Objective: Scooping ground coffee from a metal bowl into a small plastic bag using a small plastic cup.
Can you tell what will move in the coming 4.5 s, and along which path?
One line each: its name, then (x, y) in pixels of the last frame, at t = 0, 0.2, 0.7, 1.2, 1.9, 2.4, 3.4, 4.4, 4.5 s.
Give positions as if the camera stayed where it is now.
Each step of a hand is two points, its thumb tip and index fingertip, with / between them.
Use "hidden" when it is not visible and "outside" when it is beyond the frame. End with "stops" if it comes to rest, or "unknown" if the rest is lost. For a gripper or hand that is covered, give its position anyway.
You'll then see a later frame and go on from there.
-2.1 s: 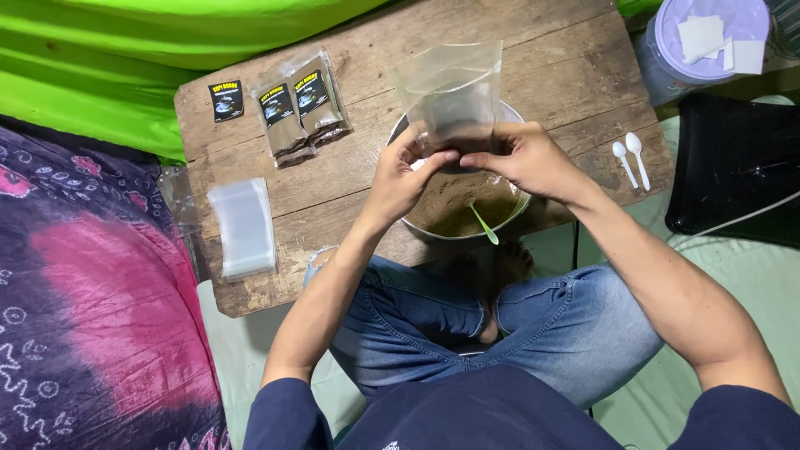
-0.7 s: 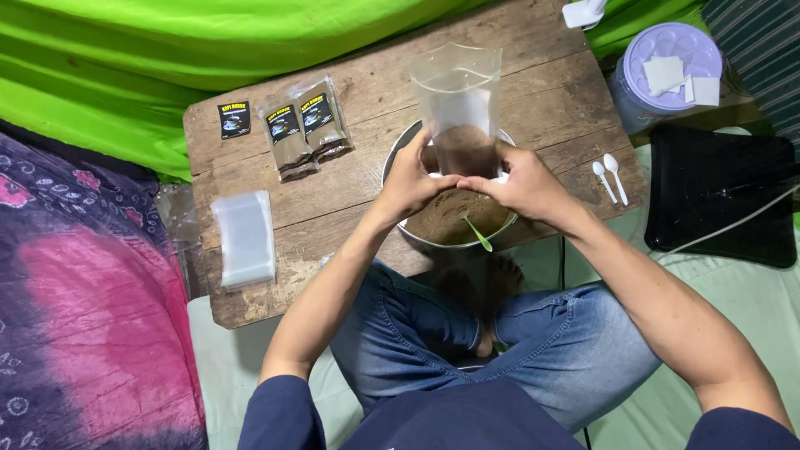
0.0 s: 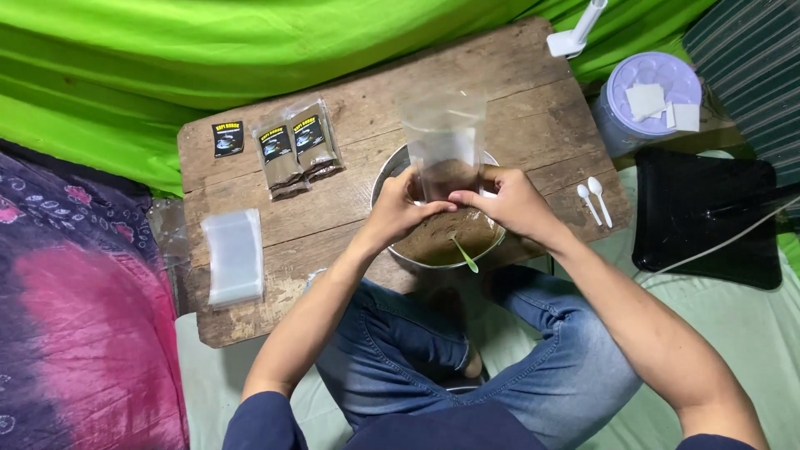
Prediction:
clear plastic pouch with ground coffee: (445, 148) (446, 163) (435, 168) (455, 154) (427, 174) (437, 165) (436, 157) (437, 164) (435, 167)
left hand: (462, 216)/(444, 178) (455, 210)/(440, 173) (462, 215)/(446, 175) (459, 208)/(458, 153) (432, 211)/(434, 148) (436, 204)/(442, 172) (424, 189)/(432, 157) (427, 180)/(428, 173) (430, 180)/(431, 171)
right hand: (461, 201)/(460, 187) (461, 197)/(458, 186) (459, 202)/(449, 186) (442, 189)/(453, 175) (441, 212)/(439, 201) (447, 201)/(447, 184) (446, 195)/(444, 169) (447, 178)/(443, 176) (446, 190)/(446, 185)

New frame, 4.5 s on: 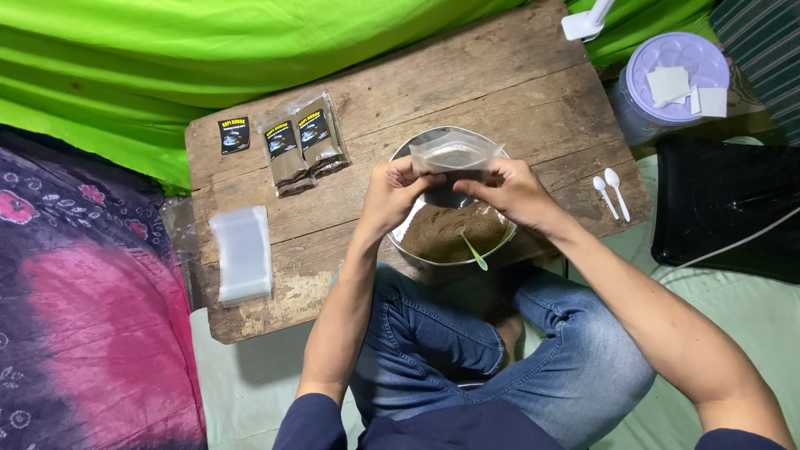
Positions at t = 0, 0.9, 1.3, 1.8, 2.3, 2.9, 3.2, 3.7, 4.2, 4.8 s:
clear plastic pouch with ground coffee: (449, 162) (450, 165) (449, 163) (452, 169) (446, 167) (455, 154) (450, 138) (465, 135) (448, 185) (452, 173)
left hand: (443, 177)/(444, 167) (422, 166)/(434, 172) (431, 161)/(426, 140) (432, 395)/(485, 420) (439, 331)/(462, 320) (456, 202)/(445, 169) (469, 195)/(450, 154) (454, 210)/(445, 147) (456, 211)/(445, 183) (453, 205)/(450, 187)
right hand: (460, 186)/(459, 181) (469, 160)/(460, 171) (466, 154)/(467, 186) (469, 166)/(462, 184) (469, 169)/(460, 166) (465, 169)/(457, 165) (454, 196)/(457, 173) (467, 214)/(467, 190) (452, 217)/(459, 202) (450, 216)/(446, 181)

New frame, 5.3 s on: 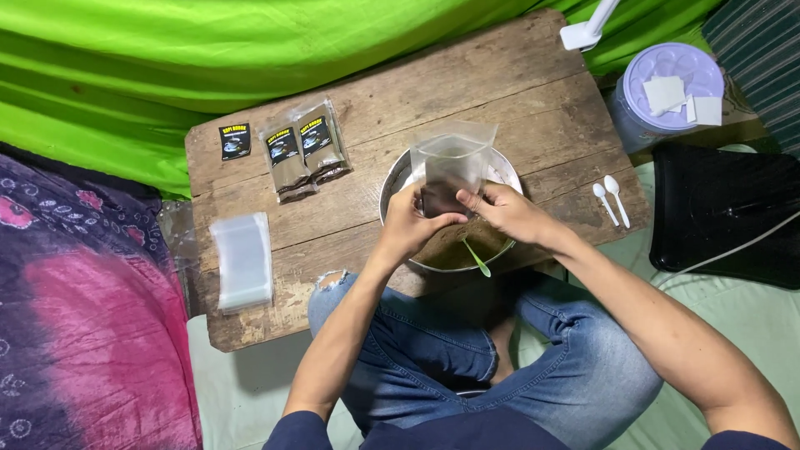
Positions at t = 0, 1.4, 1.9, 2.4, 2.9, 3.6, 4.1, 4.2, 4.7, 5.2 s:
clear plastic pouch with ground coffee: (450, 170) (456, 171) (458, 164) (445, 172) (450, 172) (383, 180) (382, 181) (385, 180) (399, 186) (404, 180)
metal spoon with green handle: (474, 255) (474, 255) (474, 255) (474, 255) (474, 255) (474, 255) (457, 244) (469, 246) (487, 223) (508, 194)
left hand: (468, 220)/(449, 192) (451, 207)/(445, 166) (448, 193)/(428, 159) (437, 193)/(414, 163) (468, 209)/(407, 146) (420, 190)/(359, 142) (422, 201)/(379, 145) (429, 201)/(383, 144) (445, 196)/(404, 152) (447, 197)/(402, 146)
right hand: (464, 196)/(452, 202) (461, 200)/(459, 190) (457, 195)/(457, 174) (455, 202)/(456, 195) (451, 196)/(479, 209) (475, 291)/(450, 241) (478, 253)/(462, 242) (475, 242)/(465, 230) (496, 218)/(490, 208) (532, 179)/(525, 163)

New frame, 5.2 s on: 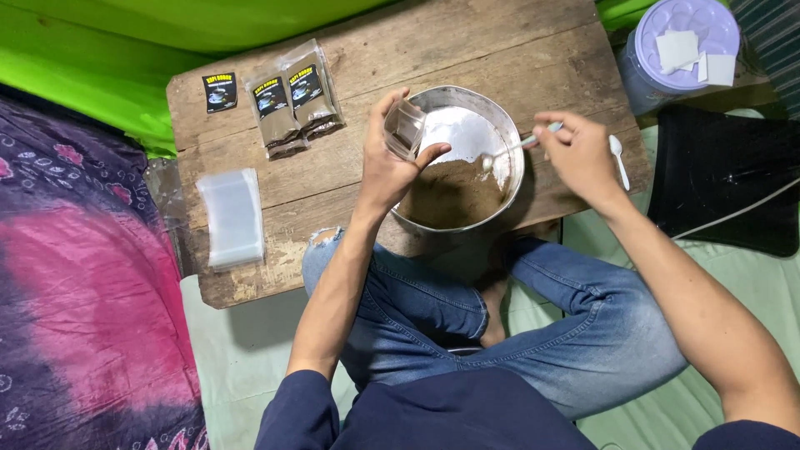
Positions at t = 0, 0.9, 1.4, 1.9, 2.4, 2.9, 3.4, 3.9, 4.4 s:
clear plastic pouch with ground coffee: (405, 130) (447, 150) (414, 139) (417, 143) (420, 140) (417, 138) (443, 149) (418, 151) (409, 149)
metal spoon with green handle: (519, 145) (480, 125) (489, 192) (466, 197) (481, 191) (526, 128) (483, 128) (526, 111) (500, 175)
left hand: (451, 149)/(404, 90) (484, 180)/(457, 115) (449, 146)/(420, 102) (453, 148)/(422, 102) (456, 150)/(425, 102) (455, 153)/(420, 106) (473, 175)/(445, 113) (453, 147)/(424, 106) (442, 149)/(411, 107)
right hand: (542, 133)/(536, 115) (513, 125)/(511, 112) (497, 191)/(491, 184) (484, 201)/(473, 200) (493, 189)/(485, 186) (554, 113)/(558, 95) (512, 133)/(499, 125) (556, 105)/(559, 97) (509, 168)/(505, 163)

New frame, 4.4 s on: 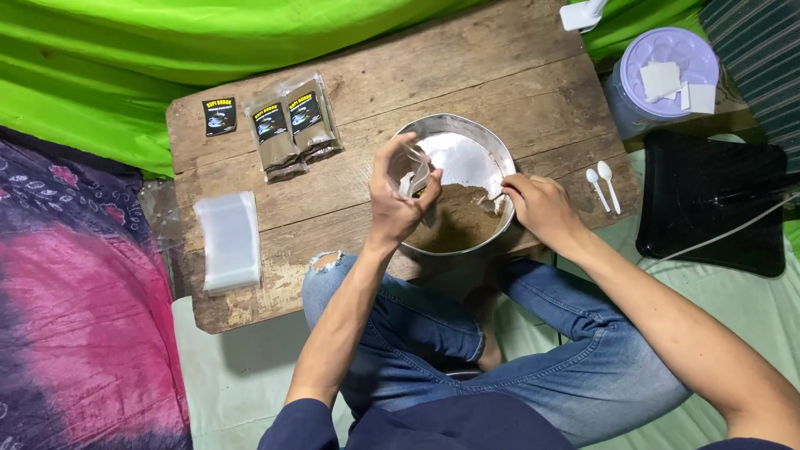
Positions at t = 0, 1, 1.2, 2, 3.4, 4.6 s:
clear plastic pouch with ground coffee: (410, 172) (426, 161) (427, 168) (425, 162) (409, 152) (406, 170)
metal spoon with green handle: (498, 196) (482, 209) (480, 204) (478, 202) (524, 135) (501, 193)
left hand: (442, 172)/(412, 132) (456, 173)/(422, 117) (464, 186)/(420, 120) (455, 177)/(430, 133) (443, 159)/(406, 124) (441, 172)/(415, 136)
right hand: (505, 188)/(501, 184) (491, 208)/(487, 203) (490, 203)/(484, 197) (496, 198)/(483, 191) (549, 126)/(556, 106) (509, 184)/(509, 177)

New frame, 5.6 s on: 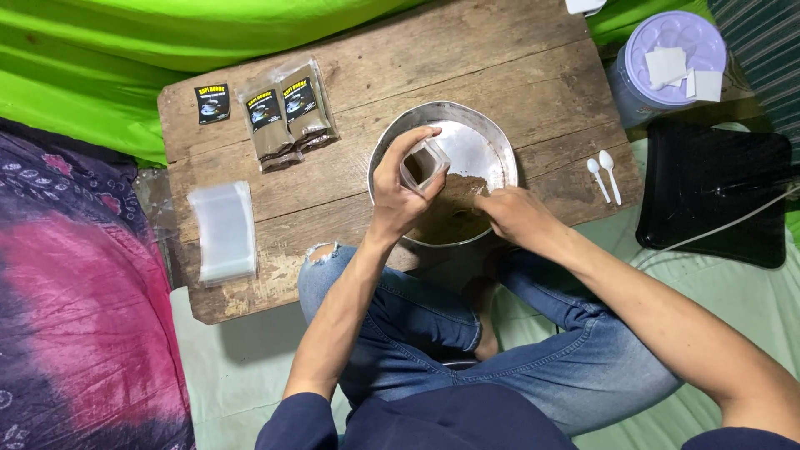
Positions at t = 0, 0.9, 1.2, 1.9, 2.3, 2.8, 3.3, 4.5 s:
clear plastic pouch with ground coffee: (424, 165) (417, 162) (416, 157) (431, 160) (438, 164) (401, 148) (418, 173) (413, 152)
metal spoon with green handle: (476, 207) (477, 207) (486, 191) (521, 128) (473, 149) (515, 142) (492, 202) (509, 174)
left hand: (452, 167)/(429, 133) (454, 166)/(417, 123) (454, 166)/(415, 121) (452, 176)/(435, 128) (464, 178)/(445, 128) (430, 149)/(395, 114) (455, 171)/(405, 132) (446, 159)/(412, 116)
right hand: (492, 211)/(478, 203) (485, 205)/(479, 200) (498, 189)/(496, 181) (547, 124)/(556, 105) (487, 144)/(488, 137) (534, 130)/(537, 126) (495, 201)/(491, 196) (524, 167)/(519, 156)

